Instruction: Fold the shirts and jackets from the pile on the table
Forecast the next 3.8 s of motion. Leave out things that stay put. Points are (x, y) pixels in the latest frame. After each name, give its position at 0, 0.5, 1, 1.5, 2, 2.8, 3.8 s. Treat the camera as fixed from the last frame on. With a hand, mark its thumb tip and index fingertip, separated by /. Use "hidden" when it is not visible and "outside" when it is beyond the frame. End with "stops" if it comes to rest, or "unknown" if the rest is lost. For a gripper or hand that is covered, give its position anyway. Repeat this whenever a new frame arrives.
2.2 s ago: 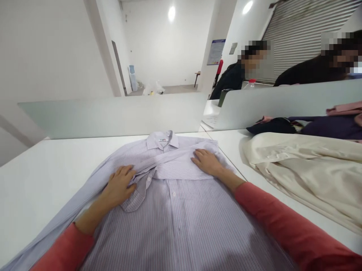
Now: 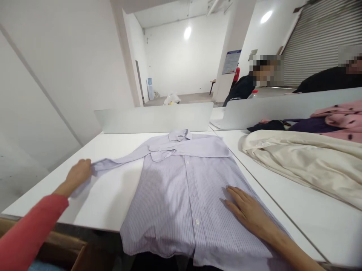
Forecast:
lavender striped button-up shirt: (184, 188) (192, 186) (186, 183) (188, 175) (188, 172) (186, 174) (186, 175)
left hand: (90, 168)/(91, 169) (174, 111)/(173, 110) (158, 143)/(156, 143) (157, 149)/(154, 149) (157, 150)/(156, 146) stops
right hand: (226, 202)/(225, 190) (225, 203)/(222, 194) (229, 204)/(225, 194) (220, 148)/(217, 143) (220, 128)/(220, 128) (208, 150)/(210, 150) (210, 153)/(213, 153)

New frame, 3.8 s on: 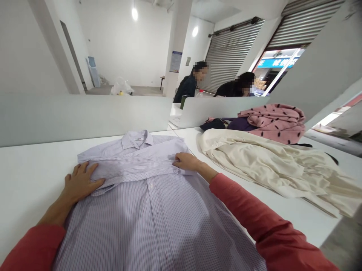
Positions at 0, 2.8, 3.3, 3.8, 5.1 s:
lavender striped button-up shirt: (150, 203) outside outside outside (144, 212)
right hand: (174, 164)/(177, 163) outside unknown

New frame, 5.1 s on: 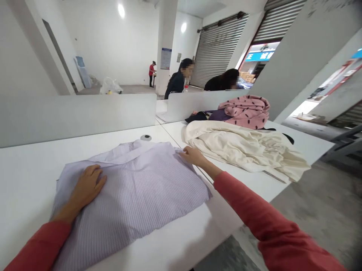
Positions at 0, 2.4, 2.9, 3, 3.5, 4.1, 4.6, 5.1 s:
lavender striped button-up shirt: (133, 192) (147, 197) (145, 203) (148, 196) (138, 198) (132, 203) (126, 218) (82, 256)
left hand: (107, 176)/(105, 173) (132, 173)/(133, 164) (126, 168)/(126, 161) (123, 169)/(124, 161) (204, 238)/(196, 216) (184, 222)/(189, 215) (182, 261)/(190, 253) outside

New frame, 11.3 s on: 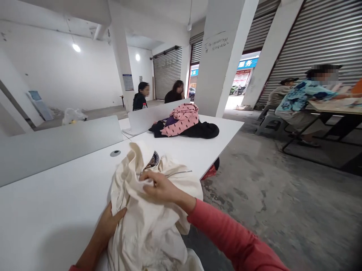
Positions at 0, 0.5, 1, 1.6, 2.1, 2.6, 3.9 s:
cream zip-up jacket with badge: (152, 215) (151, 219) (195, 241) outside (257, 232) (246, 247) hidden
left hand: (126, 205)/(122, 196) (124, 203)/(124, 195) outside (284, 257)/(265, 231) (177, 145)/(172, 142) unknown
right hand: (147, 185)/(141, 180) (142, 215)/(134, 200) unknown

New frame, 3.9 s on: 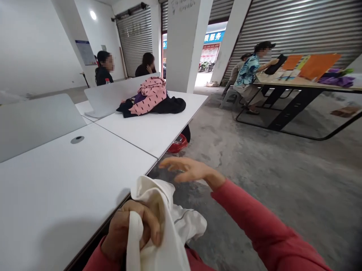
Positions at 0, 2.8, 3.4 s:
cream zip-up jacket with badge: hidden (61, 184) (82, 188)
right hand: (176, 191)/(159, 177) (61, 101)/(58, 97) (83, 156)/(85, 152)

